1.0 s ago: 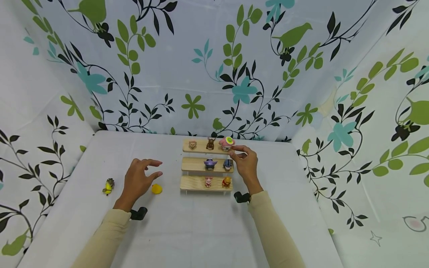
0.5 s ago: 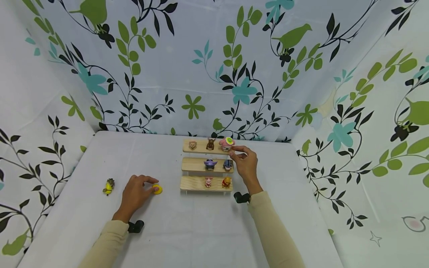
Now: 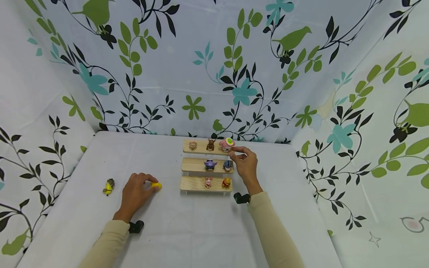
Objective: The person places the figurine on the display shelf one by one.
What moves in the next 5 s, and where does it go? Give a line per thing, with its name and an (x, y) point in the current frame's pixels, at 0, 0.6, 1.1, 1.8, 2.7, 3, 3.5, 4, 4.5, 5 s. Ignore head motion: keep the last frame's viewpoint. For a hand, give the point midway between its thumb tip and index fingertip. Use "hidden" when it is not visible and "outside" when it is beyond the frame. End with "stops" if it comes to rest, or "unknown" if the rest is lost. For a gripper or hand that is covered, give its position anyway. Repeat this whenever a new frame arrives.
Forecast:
figurine with round yellow hat: (156, 185) (157, 185) (159, 185) (170, 169) (192, 164) stops
left hand: (154, 186) (156, 182) (157, 184) (169, 167) (190, 162) (192, 162) (192, 162) (188, 161) (169, 163) (148, 165)

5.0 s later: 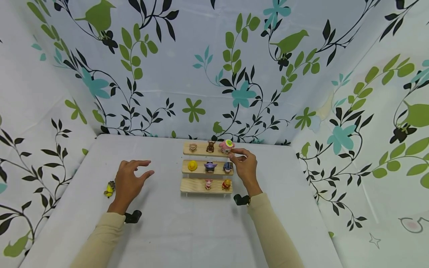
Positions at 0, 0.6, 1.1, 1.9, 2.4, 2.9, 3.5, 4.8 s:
yellow-green figurine with dark base: (110, 189) (110, 189) (110, 189) (117, 187) (116, 187) (124, 187) (126, 187) (151, 177)
left hand: (148, 167) (118, 174) (105, 183) (111, 187) (111, 189) (118, 188) (121, 188) (148, 174)

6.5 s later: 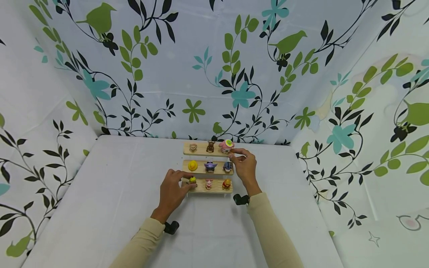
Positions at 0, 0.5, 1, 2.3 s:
left hand: (192, 179) (191, 179) (191, 181) (181, 179)

